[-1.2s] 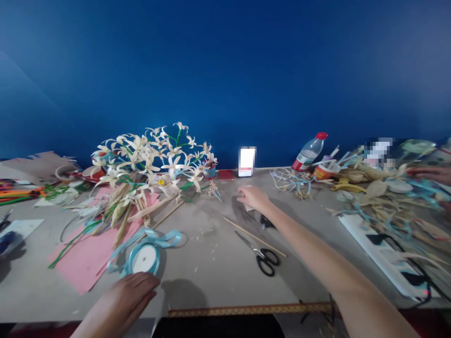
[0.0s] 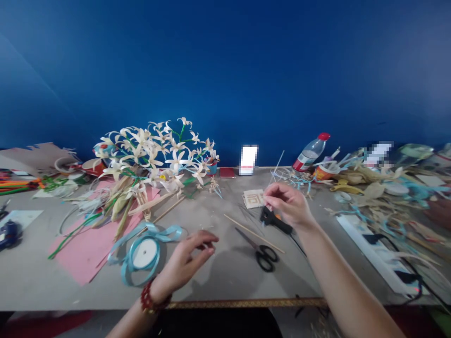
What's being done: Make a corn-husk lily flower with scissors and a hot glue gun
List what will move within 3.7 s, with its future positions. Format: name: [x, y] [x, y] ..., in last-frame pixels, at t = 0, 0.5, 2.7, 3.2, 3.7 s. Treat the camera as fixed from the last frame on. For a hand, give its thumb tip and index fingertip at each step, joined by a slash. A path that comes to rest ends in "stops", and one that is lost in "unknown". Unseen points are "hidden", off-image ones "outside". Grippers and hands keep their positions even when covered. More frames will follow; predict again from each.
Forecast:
thin light-blue ribbon strip: [273, 175] [237, 231] hidden [212, 232] [221, 226]
left hand: [213, 247]/[220, 241] [229, 232]/[232, 237] [220, 224]/[218, 226] [218, 225]/[219, 231] [222, 230]/[220, 235]
right hand: [264, 197]/[266, 199] [249, 214]/[247, 216] [212, 265]/[195, 251] [216, 220]/[217, 223] [222, 215]/[225, 221]

